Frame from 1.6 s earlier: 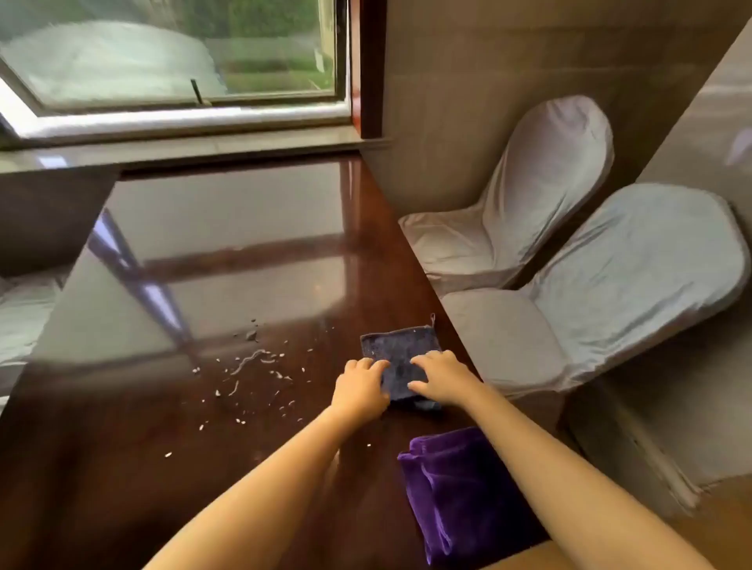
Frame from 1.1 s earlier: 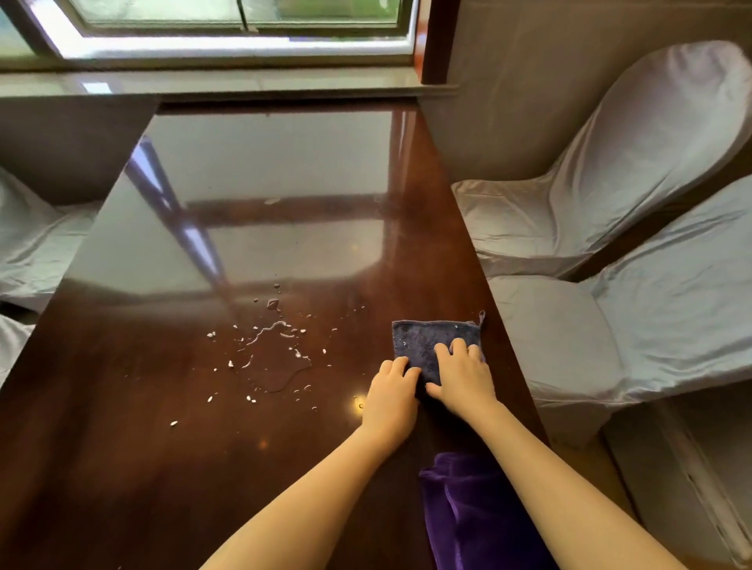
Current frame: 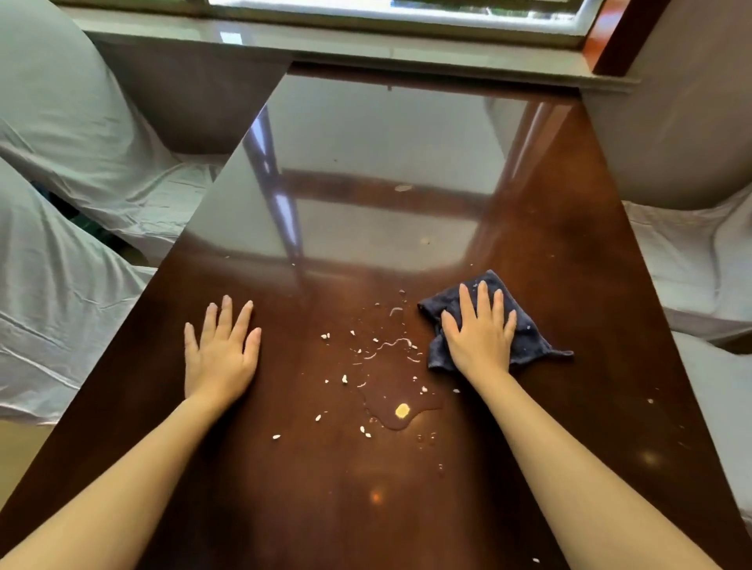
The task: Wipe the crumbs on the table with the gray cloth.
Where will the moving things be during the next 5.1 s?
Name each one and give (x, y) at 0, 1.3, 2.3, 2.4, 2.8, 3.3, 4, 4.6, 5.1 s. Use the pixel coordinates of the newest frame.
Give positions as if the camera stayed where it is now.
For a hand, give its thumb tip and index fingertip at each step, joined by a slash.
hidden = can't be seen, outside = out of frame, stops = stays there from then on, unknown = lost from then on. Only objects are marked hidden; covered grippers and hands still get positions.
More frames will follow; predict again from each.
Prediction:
gray cloth: (488, 326) (416, 390) (319, 424) (314, 461) (374, 516) (478, 477) outside (526, 569) outside
white crumbs: (358, 378) (331, 382) (322, 523) (321, 539) outside (351, 554) outside outside outside
left hand: (255, 331)/(245, 301) (256, 334)/(245, 304) (236, 374)/(235, 337) (232, 379)/(232, 341) (185, 470)/(177, 423) (177, 504)/(163, 454) (162, 557)/(154, 492) (164, 565)/(153, 501) (157, 569)/(151, 500)
right hand: (447, 311)/(466, 282) (378, 381)/(393, 344) (284, 438)/(280, 394) (281, 484)/(274, 433) (351, 532)/(343, 497) (453, 502)/(444, 443) outside (498, 557)/(516, 515) outside

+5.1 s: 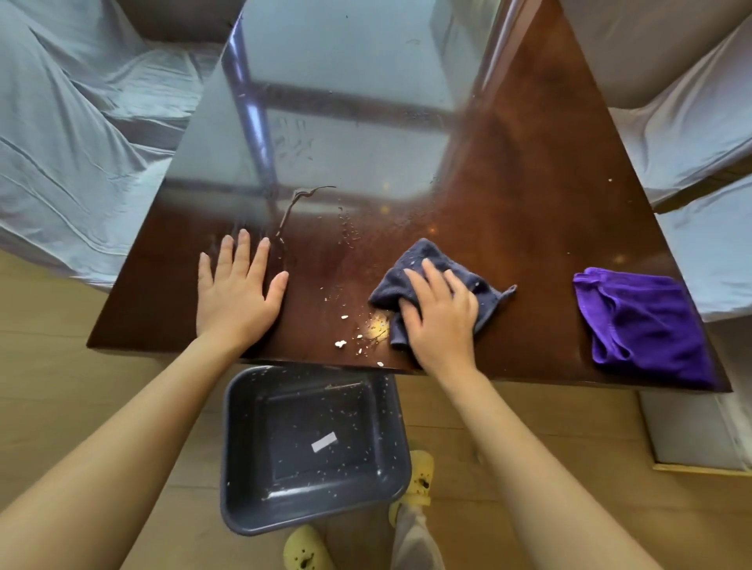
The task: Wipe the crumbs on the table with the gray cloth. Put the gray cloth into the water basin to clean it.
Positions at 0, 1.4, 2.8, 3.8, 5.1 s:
gray cloth: (435, 291) (292, 454) (306, 443) (303, 458) (307, 456)
left hand: (280, 273)/(260, 238) (291, 471)/(276, 449) (306, 466)/(299, 443) (278, 449)/(281, 444) (299, 448)/(304, 438)
right hand: (403, 300)/(409, 272) (327, 435)/(307, 459) (343, 421)/(347, 416) (325, 430)/(326, 424) (327, 427)/(317, 419)

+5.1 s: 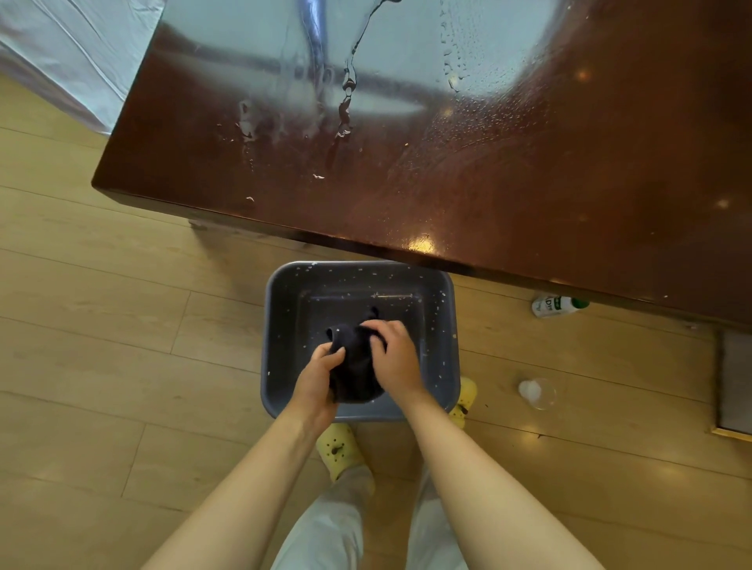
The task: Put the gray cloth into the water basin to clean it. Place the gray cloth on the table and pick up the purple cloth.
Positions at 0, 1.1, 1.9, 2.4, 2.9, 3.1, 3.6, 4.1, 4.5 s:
gray cloth: (354, 362) (356, 318) (571, 190) outside outside outside stops
left hand: (345, 353)/(351, 343) (346, 327)/(354, 324) (675, 125)/outside outside outside outside outside outside outside
right hand: (376, 335)/(366, 325) (372, 323)/(380, 310) (658, 156)/(667, 121) outside outside outside outside outside outside

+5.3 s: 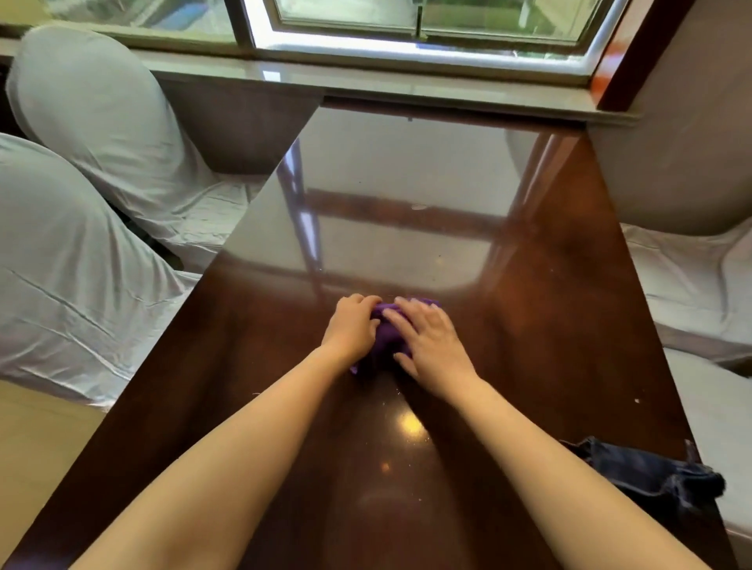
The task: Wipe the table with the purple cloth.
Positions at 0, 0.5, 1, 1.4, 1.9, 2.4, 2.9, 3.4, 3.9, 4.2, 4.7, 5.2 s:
purple cloth: (394, 335) (383, 324) (373, 260) (294, 254) (439, 275) (351, 327) (265, 405) (249, 327) (223, 384) (217, 487) outside (404, 403)
left hand: (373, 318)/(377, 299) (233, 313)/(229, 284) (235, 314)/(230, 287) (236, 315)/(233, 288) (235, 315)/(231, 289) (226, 327)/(225, 301) (176, 404)/(178, 368) (146, 450)/(149, 402) (143, 465)/(138, 421) (124, 501)/(124, 455) (128, 499)/(128, 454) (158, 506)/(161, 457)
right hand: (395, 356)/(388, 309) (379, 344)/(369, 318) (352, 263)/(368, 239) (274, 266)/(286, 239) (424, 279)/(440, 258) (329, 332)/(349, 303) (243, 434)/(254, 390) (233, 328)/(244, 302) (209, 399)/(208, 367) (196, 512)/(195, 465) outside (387, 393)/(402, 369)

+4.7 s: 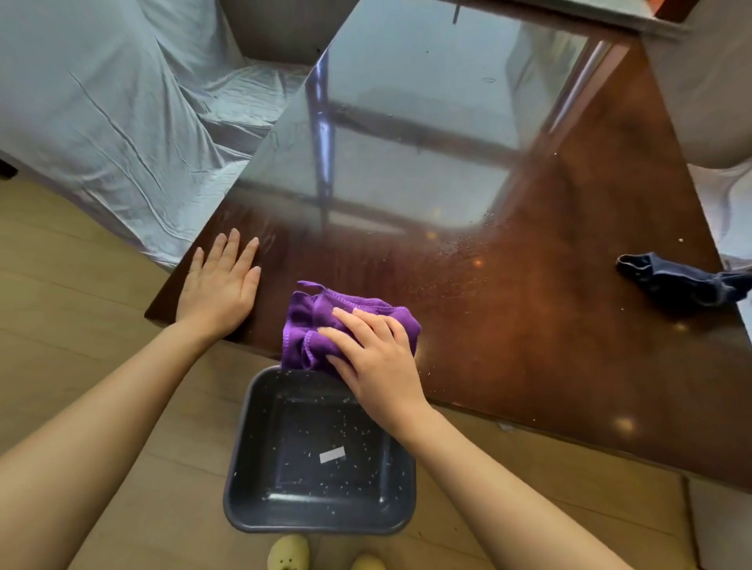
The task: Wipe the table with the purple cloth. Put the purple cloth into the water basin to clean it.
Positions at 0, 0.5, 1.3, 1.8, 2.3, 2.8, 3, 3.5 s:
purple cloth: (348, 331) (495, 216) (394, 339) (492, 228) (560, 301) (403, 339) (324, 323) (260, 438)
left hand: (253, 268)/(247, 236) (281, 275)/(278, 241) (280, 274)/(278, 242) (281, 275)/(277, 243) (281, 275)/(277, 244) (279, 273)/(277, 242) (273, 267)/(273, 238) (272, 454)/(290, 394)
right hand: (331, 355)/(326, 329) (476, 211)/(485, 198) (367, 364)/(370, 333) (473, 228)/(478, 211) (534, 314)/(545, 289) (363, 357)/(386, 324) (276, 351)/(300, 312) (266, 447)/(270, 406)

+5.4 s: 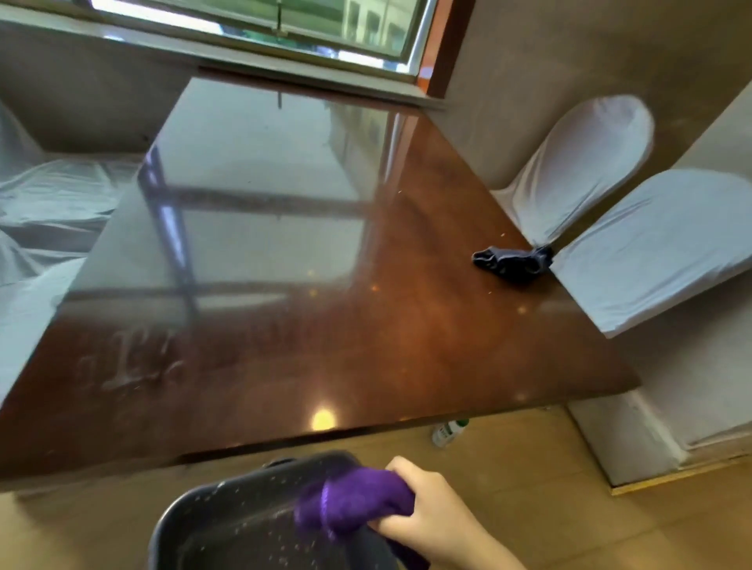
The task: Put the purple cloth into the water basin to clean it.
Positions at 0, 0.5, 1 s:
purple cloth: (356, 502) (395, 445) (486, 357)
right hand: (371, 520)/(384, 497) (404, 466)/(417, 441) (492, 383)/(494, 340)

